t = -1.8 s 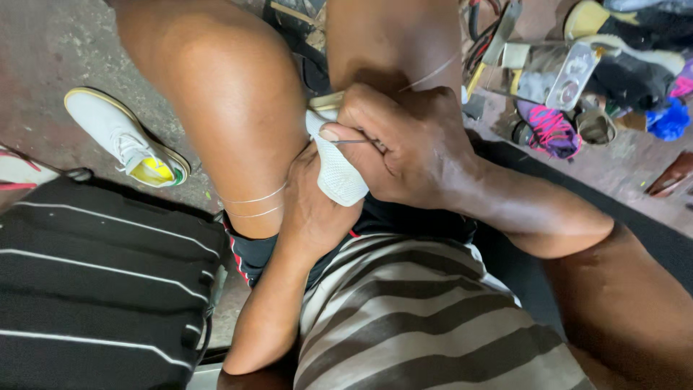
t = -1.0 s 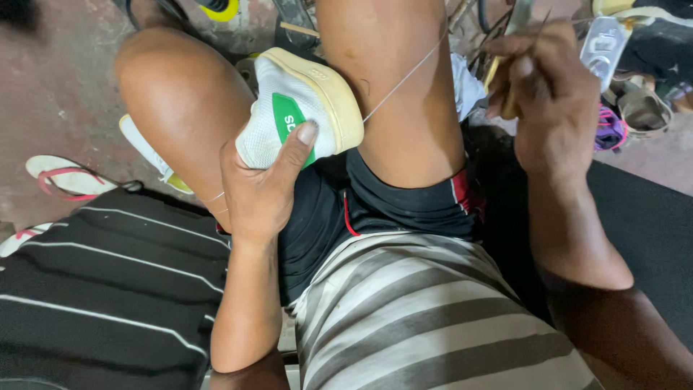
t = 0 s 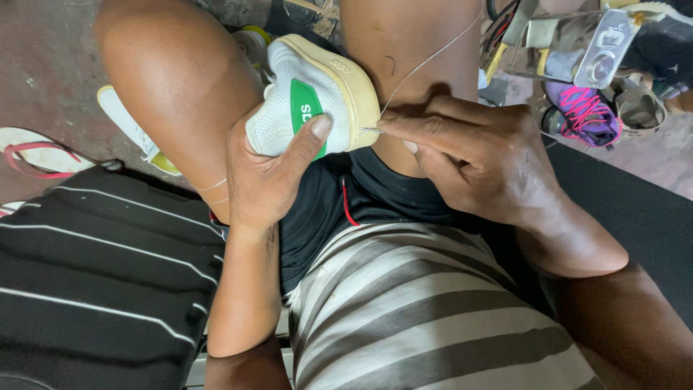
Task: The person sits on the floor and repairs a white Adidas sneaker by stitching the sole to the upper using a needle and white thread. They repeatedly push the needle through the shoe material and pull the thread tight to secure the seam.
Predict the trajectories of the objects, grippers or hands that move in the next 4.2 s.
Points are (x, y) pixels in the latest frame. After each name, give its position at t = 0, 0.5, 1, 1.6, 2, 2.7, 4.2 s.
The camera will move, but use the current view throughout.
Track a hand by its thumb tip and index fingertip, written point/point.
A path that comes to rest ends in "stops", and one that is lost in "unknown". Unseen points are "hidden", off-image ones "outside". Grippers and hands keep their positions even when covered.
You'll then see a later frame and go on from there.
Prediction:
white Adidas sneaker with green heel tab: (314, 97) (299, 95) (302, 101) (311, 98) (320, 113) (337, 96) (322, 109)
wooden-handled stitching awl: (395, 132) (358, 123) (348, 120) (372, 122) (391, 124) (442, 116) (420, 99)
white thread: (420, 65) (420, 65) (420, 65) (420, 65) (232, 185) (274, 176) (219, 158)
left hand: (323, 125)/(321, 114) (328, 128)/(323, 120) (326, 126)/(326, 123) (337, 116)/(336, 108) (153, 200)/(178, 206) (206, 178)/(231, 187) (336, 136)/(341, 123)
right hand: (415, 135)/(384, 116) (403, 161)/(370, 118) (390, 159)/(378, 137) (370, 142)/(362, 119) (398, 128)/(410, 116) (422, 117)/(433, 107) (399, 124)/(435, 82)

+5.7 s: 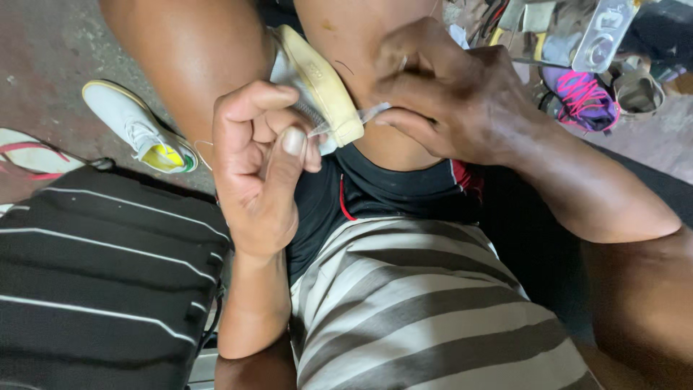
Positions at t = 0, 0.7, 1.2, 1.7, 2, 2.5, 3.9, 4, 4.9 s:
white Adidas sneaker with green heel tab: (312, 87) (281, 83) (288, 89) (312, 93) (284, 109) (356, 97) (330, 102) (325, 97) (305, 130)
wooden-handled stitching awl: (401, 65) (365, 136) (371, 136) (378, 137) (408, 122) (456, 98) (467, 112) (472, 91) (297, 65)
white thread: (346, 121) (339, 141) (368, 95) (375, 146) (335, 148) (305, 171) (397, 85) (381, 86) hidden
left hand: (299, 131)/(287, 106) (379, 146)/(312, 67) (389, 166)/(297, 62) (343, 153)/(296, 97) (244, 185)/(223, 128) (302, 166)/(269, 187) (326, 101)/(319, 80) (315, 102)/(311, 82) (329, 141)/(318, 103)
right hand: (379, 128)/(389, 108) (355, 155)/(357, 128) (508, 93)/(501, 70) (391, 126)/(380, 95) (331, 168)/(315, 93) (409, 127)/(413, 65) (428, 159)/(435, 14) (413, 152)/(440, 2) (266, 73)/(303, 72)

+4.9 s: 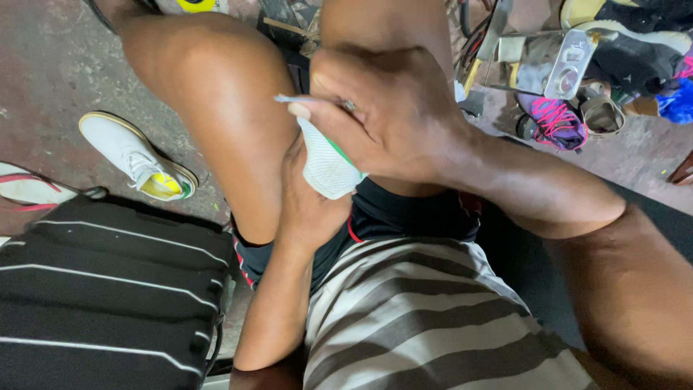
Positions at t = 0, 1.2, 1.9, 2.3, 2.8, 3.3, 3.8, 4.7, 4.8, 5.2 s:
white Adidas sneaker with green heel tab: (328, 157) (348, 133) (344, 141) (338, 137) (340, 143) (354, 146) (381, 132) (335, 129) (335, 121) (343, 120)
wooden-handled stitching awl: (336, 103) (435, 76) (428, 91) (413, 108) (446, 76) (471, 113) (506, 166) (471, 162) (467, 161) (453, 160)
white thread: hidden hidden hidden hidden (387, 109) (426, 125) (464, 141) (280, 133) (278, 120) (276, 144)
left hand: (349, 166)/(341, 132) (354, 156)/(351, 151) (337, 163)/(341, 160) (353, 160)/(348, 158) (347, 168)/(344, 163) (322, 203)/(329, 130) (400, 185)/(382, 145) (298, 168)/(263, 191) (284, 163)/(255, 181) (248, 182)/(228, 158)
right hand: (308, 110)/(340, 108) (393, 78)/(410, 113) (396, 94)/(410, 122) (378, 117)/(398, 133) (417, 85)/(420, 105) (451, 108)/(442, 121) (529, 136)/(508, 149) (443, 140)/(438, 159) (440, 130)/(436, 151) (466, 121)/(453, 140)

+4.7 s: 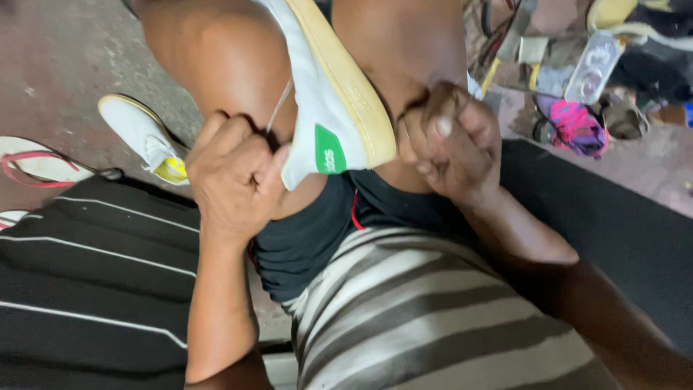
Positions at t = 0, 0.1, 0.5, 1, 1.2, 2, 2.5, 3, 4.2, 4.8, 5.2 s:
white Adidas sneaker with green heel tab: (334, 103) (335, 95) (342, 94) (368, 90) (379, 95) (372, 99) (343, 84) (312, 83) (364, 107) (353, 109) (350, 105)
wooden-handled stitching awl: (471, 142) (468, 141) (453, 139) (551, 98) (557, 110) (490, 149) (456, 128) (433, 107) (507, 146) (420, 145) (413, 148)
white thread: (279, 106) (279, 93) (272, 114) (448, 93) (438, 96) (471, 92) hidden hidden (469, 86) (443, 88) (443, 88)
left hand: (298, 146)/(261, 167) (284, 141)/(254, 157) (246, 155)/(227, 130) (388, 151)/(373, 124) (387, 136)/(372, 99) (389, 145)/(368, 118) (407, 152)/(395, 137) (388, 148)/(383, 126) (380, 156)/(364, 126) (367, 160)/(356, 126) (365, 159)/(357, 129)
right hand: (444, 118)/(438, 140) (441, 107)/(437, 131) (467, 98)/(454, 120) (613, 56)/(538, 63) (584, 78)/(545, 77) (461, 157)/(465, 150) (424, 126)/(429, 139) (403, 97)/(411, 102) (483, 137)/(468, 124) (448, 149)/(428, 135) (442, 155)/(426, 138)

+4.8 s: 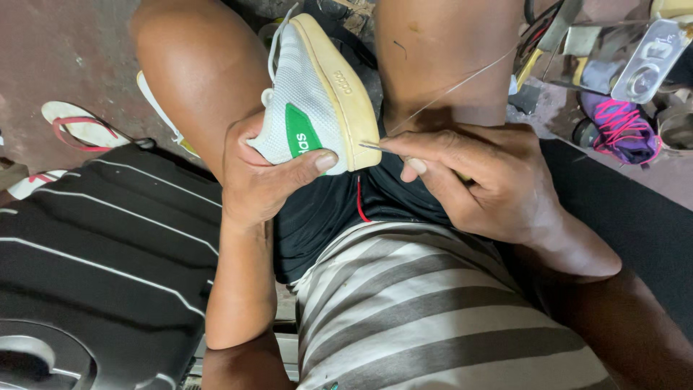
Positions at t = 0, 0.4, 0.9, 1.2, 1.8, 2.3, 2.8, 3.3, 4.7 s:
white Adidas sneaker with green heel tab: (316, 103) (315, 98) (311, 88) (305, 94) (290, 104) (318, 92) (348, 95) (355, 90) (324, 99)
wooden-handled stitching awl: (384, 147) (380, 149) (373, 130) (362, 131) (410, 134) (450, 137) (482, 144) (497, 147) (428, 137)
white thread: (446, 91) (446, 91) (446, 91) (446, 91) (446, 91) (489, 73) hidden hidden (472, 62)
left hand: (331, 159)/(324, 122) (331, 157)/(326, 125) (343, 140)/(330, 122) (342, 138)/(332, 125) (327, 161)/(316, 142) (331, 150)/(337, 125) (189, 150)/(186, 152) (264, 136)/(257, 125) (315, 125)/(325, 125)
right hand: (417, 154)/(392, 137) (414, 160)/(392, 140) (407, 164)/(385, 128) (391, 162)/(376, 143) (388, 136)/(376, 125) (437, 137)/(442, 129) (460, 139)/(468, 132) (470, 137)/(481, 137) (408, 135)/(415, 123)

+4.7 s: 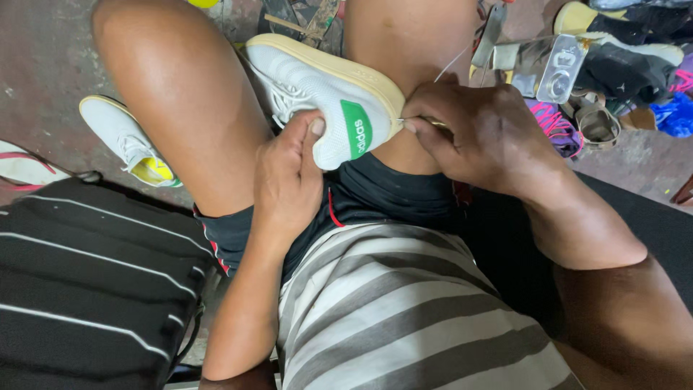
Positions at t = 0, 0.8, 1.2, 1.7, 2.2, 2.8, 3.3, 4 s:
white Adidas sneaker with green heel tab: (327, 95) (334, 104) (330, 107) (326, 122) (323, 119) (323, 134) (304, 128) (323, 79)
wooden-handled stitching awl: (428, 125) (387, 114) (390, 119) (393, 125) (370, 128) (390, 133) (372, 130) hidden
white thread: (453, 63) (437, 57) (428, 64) hidden hidden (391, 132) (374, 124) (360, 124)
left hand: (318, 122)/(325, 124) (354, 129)/(356, 125) (350, 137)/(347, 124) (342, 143)/(344, 132) (335, 144)/(339, 131) (324, 159)/(334, 142) (278, 178)/(274, 149) (347, 129)/(343, 126)
right hand: (409, 124)/(414, 113) (398, 121)/(400, 110) (408, 132)/(398, 113) (402, 130)/(427, 113) (418, 139)/(414, 119) (384, 155)/(427, 123) (392, 132)/(409, 113) (362, 146)/(381, 119)

